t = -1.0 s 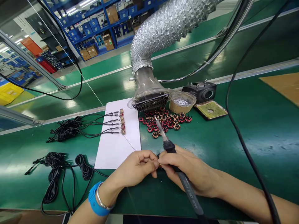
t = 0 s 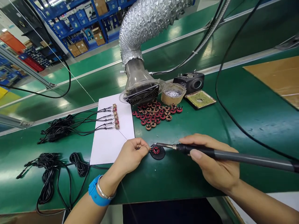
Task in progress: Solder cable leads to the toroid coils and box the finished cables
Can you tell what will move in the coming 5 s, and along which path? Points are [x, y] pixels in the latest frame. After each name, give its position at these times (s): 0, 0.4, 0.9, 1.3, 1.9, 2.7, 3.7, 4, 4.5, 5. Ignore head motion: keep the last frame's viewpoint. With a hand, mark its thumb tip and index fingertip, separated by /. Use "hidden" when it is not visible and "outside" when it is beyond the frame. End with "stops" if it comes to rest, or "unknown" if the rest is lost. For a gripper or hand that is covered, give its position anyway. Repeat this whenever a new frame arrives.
soldering iron: [213, 153] [210, 154] [208, 155] [207, 164] [212, 177] [175, 157] [169, 163] [199, 163] [219, 173] [216, 177]
left hand: [148, 149]/[148, 153] [150, 149]/[149, 153] [150, 149]/[149, 153] [151, 149]/[150, 153] [150, 149]/[149, 154] [152, 148]/[149, 155] [149, 155]/[149, 160] [150, 153]/[151, 159] stops
right hand: [190, 150]/[181, 144] [187, 149]/[182, 148] [186, 150]/[182, 149] [186, 160]/[178, 155] [190, 170]/[179, 162] [162, 150]/[154, 150] [160, 154]/[147, 152] [176, 151]/[166, 144] [196, 168]/[185, 160] [193, 171]/[181, 164]

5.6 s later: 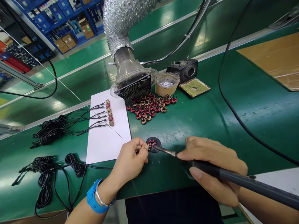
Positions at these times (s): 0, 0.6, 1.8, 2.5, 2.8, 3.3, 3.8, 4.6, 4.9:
soldering iron: [219, 173] [220, 160] [169, 151] [172, 153] [171, 153] [197, 153] [224, 154] [221, 159] [225, 159]
bundled black cable: [76, 166] [76, 166] [76, 165] [76, 165] [76, 165] [78, 167] [81, 166] [84, 164] [85, 164]
thin solder wire: [120, 135] [119, 135] [122, 137] [122, 135] [123, 136] [123, 133] [124, 132] stops
left hand: [146, 146]/[148, 152] [145, 144]/[147, 152] [148, 146]/[149, 158] [148, 144]/[148, 155] [149, 145]/[149, 154] [153, 140]/[150, 145] [152, 139]/[152, 145] stops
right hand: [194, 168]/[180, 162] [194, 153]/[188, 139] [155, 144]/[149, 145] [157, 146]/[149, 144] [157, 147]/[149, 142] [175, 141]/[165, 134] [195, 150]/[189, 144] [194, 153]/[186, 147] [198, 153]/[189, 146]

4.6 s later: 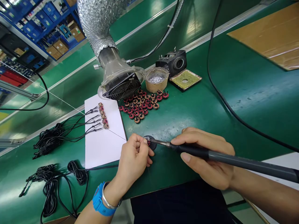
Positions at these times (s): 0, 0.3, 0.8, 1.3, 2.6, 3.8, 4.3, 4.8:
soldering iron: [208, 155] [212, 155] [213, 154] [216, 93] [164, 145] [165, 133] [167, 141] [166, 146]
red toroid coil: [148, 142] [148, 142] [148, 142] [146, 141] [145, 144] [155, 141] [153, 151] [154, 153]
bundled black cable: [78, 173] [78, 173] [78, 173] [72, 177] [73, 176] [67, 179] [71, 175] [73, 174]
left hand: [147, 139]/[147, 146] [147, 139]/[147, 146] [146, 139]/[146, 146] [146, 144]/[144, 149] [148, 152]/[146, 141] [146, 150]/[148, 148] [147, 155]/[151, 155] [148, 156]/[152, 157]
right hand: [184, 151]/[174, 146] [187, 151]/[177, 145] [187, 150]/[177, 144] [181, 92]/[174, 83] [155, 146]/[149, 144] [151, 144]/[149, 135] [156, 148]/[147, 143] [157, 150]/[145, 149]

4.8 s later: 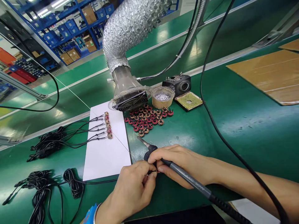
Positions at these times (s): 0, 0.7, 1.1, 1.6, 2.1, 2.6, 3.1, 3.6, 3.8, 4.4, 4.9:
soldering iron: [172, 166] [169, 156] [169, 154] [168, 156] [170, 153] [171, 156] [172, 153] [173, 153] [175, 156] [178, 167] [179, 168]
red toroid coil: [159, 171] [161, 165] [161, 162] [161, 164] [159, 160] [160, 163] [159, 159] [163, 159] [164, 160] hidden hidden
bundled black cable: [74, 184] [74, 183] [74, 183] [74, 185] [73, 184] [73, 183] [72, 184] [71, 184] [71, 184] [67, 189] [66, 190]
thin solder wire: [123, 144] [122, 148] [123, 149] [123, 149] [122, 151] [122, 151] [121, 151] [122, 150] [121, 150] [121, 145] [120, 145]
left hand: [152, 174]/[156, 174] [151, 170]/[155, 172] [150, 168]/[152, 170] [150, 166]/[152, 169] [148, 166]/[150, 168] [149, 166]/[152, 166] [149, 168]/[152, 168] [150, 168]/[153, 166] [150, 168]/[153, 165] [150, 168]/[154, 171] [150, 169]/[154, 174]
right hand: [162, 168]/[151, 165] [161, 168]/[149, 154] [161, 168]/[151, 153] [159, 172]/[150, 158] [154, 166]/[149, 150] [164, 172]/[150, 155] [161, 168]/[150, 150] [159, 161]/[151, 149] [160, 162]/[153, 153] [161, 167]/[156, 165] [162, 166]/[157, 166]

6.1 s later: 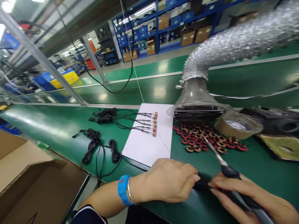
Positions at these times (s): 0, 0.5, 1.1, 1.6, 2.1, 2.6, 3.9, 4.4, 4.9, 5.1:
soldering iron: [243, 194] [228, 179] [208, 160] [156, 146] [154, 140] [153, 142] [154, 141] [153, 141] [152, 138] [152, 138]
bundled black cable: [114, 152] [117, 153] [118, 142] [98, 122] [103, 126] [101, 125] [96, 124] [96, 124] [96, 123] [98, 124]
thin solder wire: [164, 142] [109, 129] [114, 121] [95, 106] [102, 104] [96, 108] [77, 102] [78, 113] [75, 111] [95, 106]
left hand: [197, 182]/[195, 179] [108, 153]/[116, 148] [111, 144]/[116, 137] [92, 124]/[95, 119] [96, 127]/[100, 122] [96, 129]/[94, 127] [86, 120]/[84, 117] [86, 129]/[84, 126] [85, 125]/[84, 124] [95, 124]/[96, 123]

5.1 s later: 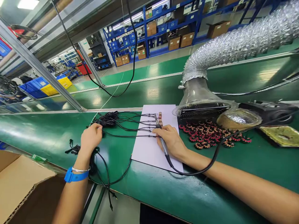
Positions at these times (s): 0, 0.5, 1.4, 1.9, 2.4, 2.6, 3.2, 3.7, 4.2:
soldering iron: [162, 139] [191, 152] [297, 190] [262, 138] [234, 184] [240, 183] [258, 187] [255, 178] [253, 177]
red toroid coil: hidden hidden hidden [249, 135] [218, 174] [217, 172] [221, 170] [220, 170] [224, 168]
thin solder wire: [99, 111] [135, 124] [193, 148] [184, 145] [176, 143] [175, 142] [177, 143] [178, 143] [179, 140]
left hand: [100, 129]/[101, 128] [134, 143]/[135, 140] [226, 167]/[224, 174] [201, 157]/[202, 163] [206, 178]/[205, 165] [205, 178]/[205, 166] [220, 170]/[212, 179] [219, 175]/[213, 182] [219, 166]/[210, 162]
right hand: [160, 137]/[153, 133] [178, 146]/[172, 141] [262, 164]/[260, 164] [249, 139]/[254, 133] [219, 177]/[214, 172] [223, 178]/[218, 170] [233, 177]/[233, 172] [232, 172]/[231, 166] [233, 170]/[233, 166]

